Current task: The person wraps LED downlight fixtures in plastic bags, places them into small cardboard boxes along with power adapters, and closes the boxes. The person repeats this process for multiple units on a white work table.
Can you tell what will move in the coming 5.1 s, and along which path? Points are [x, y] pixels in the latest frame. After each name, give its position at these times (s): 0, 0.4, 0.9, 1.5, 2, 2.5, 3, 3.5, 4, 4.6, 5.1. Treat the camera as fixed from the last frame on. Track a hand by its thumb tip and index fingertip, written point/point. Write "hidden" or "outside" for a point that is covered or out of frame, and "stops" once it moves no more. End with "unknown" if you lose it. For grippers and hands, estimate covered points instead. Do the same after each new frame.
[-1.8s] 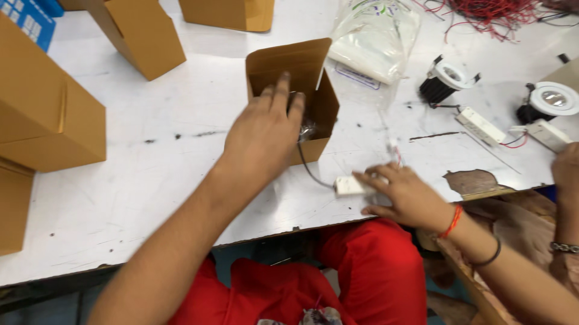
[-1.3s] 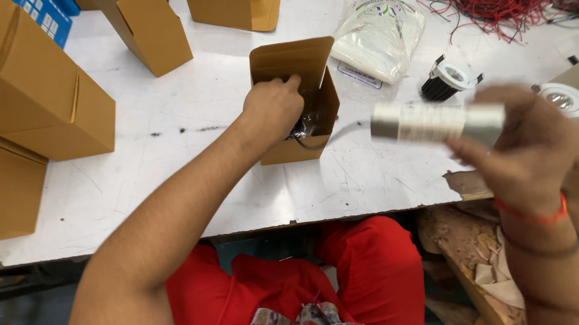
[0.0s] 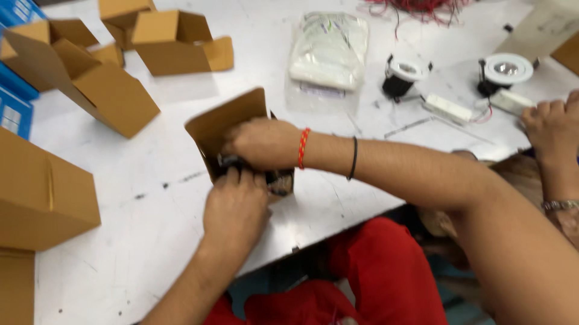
small brown cardboard box: [242, 144] [229, 143] [232, 154] [239, 158] [228, 148] [225, 147] [282, 163] [298, 162] [281, 162] [264, 162] [259, 166]
LED downlight in clear plastic wrap: [267, 179] [261, 168] [237, 178] [245, 177] [240, 172] [242, 177] [294, 183] [296, 185] [288, 185] hidden hidden
white power adapter with cable: [228, 159] [211, 158] [227, 154] [241, 148] stops
left hand: [264, 211]/[255, 187] [243, 185]/[243, 171] [212, 165]/[175, 147] [220, 166]/[213, 148] [231, 182]/[225, 164] [243, 200]/[231, 161] [282, 212]/[277, 186] [284, 171]/[286, 162] [279, 170]/[277, 163] [254, 207]/[252, 207] [249, 208]/[245, 207]
right hand: [240, 153]/[232, 153] [226, 158]/[224, 159] [250, 163]/[246, 156] [272, 181]/[262, 175] [259, 209]/[248, 199] [265, 201]/[256, 191] [322, 214]/[309, 201] [327, 202]/[316, 194] [289, 182]/[279, 166] [264, 186]/[250, 177] [262, 189]/[245, 180]

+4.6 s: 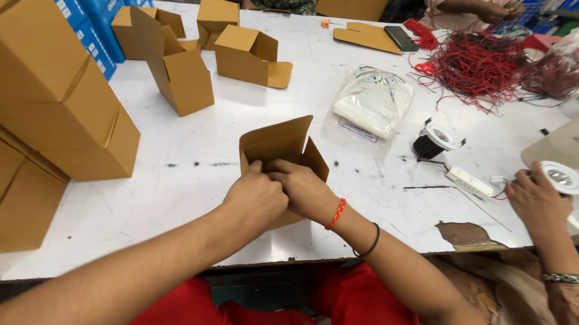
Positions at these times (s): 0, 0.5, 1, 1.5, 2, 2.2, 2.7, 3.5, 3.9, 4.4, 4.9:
small brown cardboard box: [282, 173] [276, 175] [268, 188] [271, 185] [276, 187] [291, 181] [296, 191] [299, 203] [302, 200] [308, 198] [299, 200]
LED downlight in clear plastic wrap: hidden hidden [252, 216] [283, 199] [288, 195] [288, 195] [288, 195] hidden hidden hidden hidden
left hand: [260, 210]/[257, 210] [255, 209]/[251, 207] [223, 164]/[204, 140] [260, 157]/[256, 152] [268, 159]/[263, 151] [288, 150]/[282, 141] [284, 161]/[281, 160] [284, 243]/[280, 176] [292, 230]/[289, 174] [304, 228]/[294, 176] [298, 230]/[311, 195]
right hand: [275, 193]/[265, 181] [273, 195]/[260, 181] [261, 216]/[251, 202] [239, 239]/[249, 223] [341, 153]/[335, 145] [309, 166]/[302, 153] [309, 171]/[307, 155] [315, 234]/[301, 181] [311, 226]/[295, 178] [313, 226]/[303, 193] [320, 228]/[322, 219]

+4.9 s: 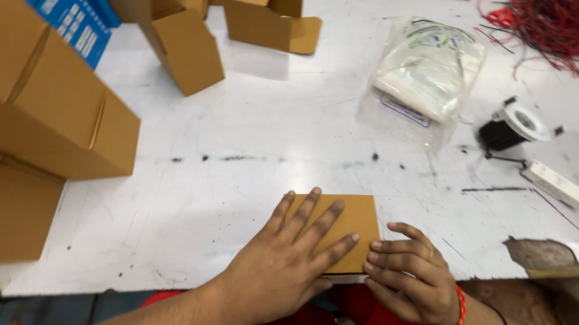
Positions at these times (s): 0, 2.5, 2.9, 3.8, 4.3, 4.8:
small brown cardboard box: [333, 235] [266, 198] [236, 196] [152, 190] [76, 188] [70, 201]
right hand: [363, 281]/[366, 271] [260, 252]/[252, 228] [274, 270]/[271, 224] [344, 208]/[339, 194] [341, 211]/[337, 198] [383, 177]/[379, 162]

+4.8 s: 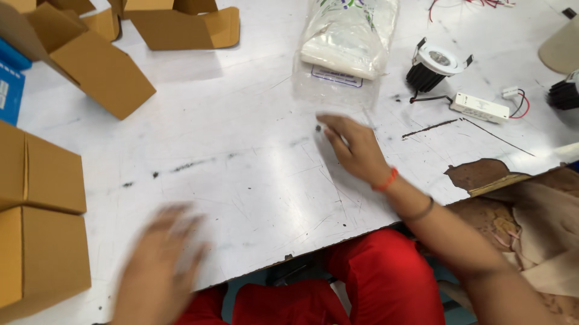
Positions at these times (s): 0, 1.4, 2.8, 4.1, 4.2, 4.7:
small clear plastic bag: hidden hidden [358, 55] [241, 127] [249, 135] [232, 138]
left hand: [198, 249]/[193, 221] [366, 93]/[355, 45] [357, 89]/[348, 52] [212, 171]/[215, 159] [211, 178]/[214, 171] [201, 187]/[204, 188]
right hand: [329, 133]/[322, 121] [355, 51]/[356, 48] [354, 47]/[355, 44] [306, 99]/[302, 98] [299, 105]/[294, 104] [295, 113]/[290, 114]

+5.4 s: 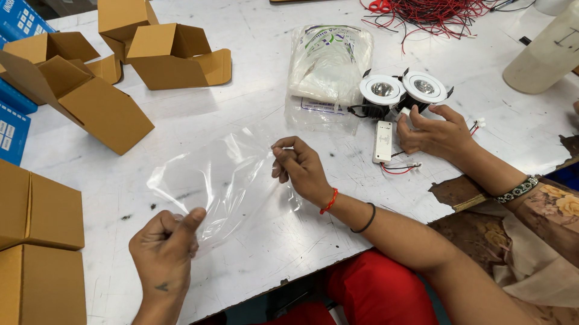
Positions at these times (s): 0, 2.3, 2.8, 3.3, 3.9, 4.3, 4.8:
white LED downlight with black heatsink: [380, 94] hidden [256, 191] stops
small clear plastic bag: [222, 181] hidden hidden [266, 215] [228, 253] [225, 263] [226, 276]

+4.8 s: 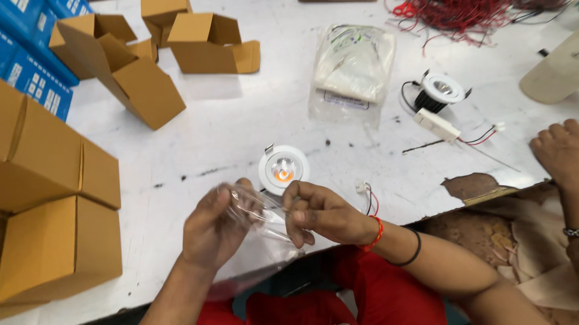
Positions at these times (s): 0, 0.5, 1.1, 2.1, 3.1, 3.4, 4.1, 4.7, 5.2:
white LED downlight with black heatsink: [283, 171] [283, 171] [283, 171] [292, 153] [286, 169] [290, 169] [268, 133] [251, 147] [253, 152]
white power adapter with cable: [326, 209] [326, 209] [326, 209] [326, 209] [326, 209] [326, 209] [326, 209] [280, 203] [289, 211]
small clear plastic bag: [258, 235] [270, 235] [278, 200] [287, 173] [274, 166] [282, 168] [266, 128] [252, 133] [255, 131]
left hand: [231, 201]/[247, 212] [270, 197]/[275, 202] [271, 164]/[271, 166] [271, 125]/[271, 131] [268, 174]/[266, 160] [266, 185]/[265, 152] [259, 138]/[259, 126] [218, 133]/[234, 128] [232, 124]/[236, 112]
right hand: [299, 213]/[291, 212] [330, 208]/[322, 209] [317, 173]/[312, 172] [317, 133]/[312, 135] [300, 166]/[302, 158] [311, 168]/[310, 137] [275, 135]/[285, 116] [278, 115]/[277, 114] [277, 131]/[273, 124]

